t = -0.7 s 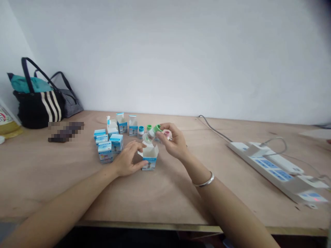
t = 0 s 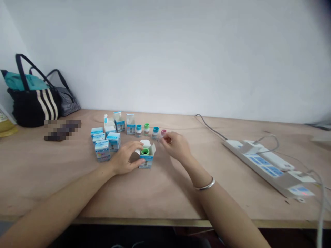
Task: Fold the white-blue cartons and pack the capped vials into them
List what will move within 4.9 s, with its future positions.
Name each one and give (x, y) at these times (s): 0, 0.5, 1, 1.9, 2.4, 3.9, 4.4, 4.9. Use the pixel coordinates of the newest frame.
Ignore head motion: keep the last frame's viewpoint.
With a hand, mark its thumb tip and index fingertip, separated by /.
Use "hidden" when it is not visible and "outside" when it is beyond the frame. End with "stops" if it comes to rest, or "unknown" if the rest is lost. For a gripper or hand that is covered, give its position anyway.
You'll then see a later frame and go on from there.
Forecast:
white-blue carton: (146, 159) (146, 159) (146, 160) (147, 160) (146, 159) (115, 145) stops
white-blue carton: (110, 127) (110, 127) (110, 127) (110, 127) (110, 127) (111, 126) (131, 127) (146, 148)
left hand: (143, 159)/(144, 150) (142, 160)/(144, 150) (142, 159)/(144, 149) (144, 160)/(141, 152) (144, 160)/(141, 149) (114, 151)/(121, 145) (112, 149)/(121, 144) (145, 155)/(146, 145)
right hand: (161, 139)/(162, 142) (171, 147)/(175, 146) (148, 151)/(149, 145) (148, 149)/(146, 141) (149, 149)/(151, 150) (117, 128)/(115, 124) (137, 124)/(137, 125) (145, 145)/(142, 143)

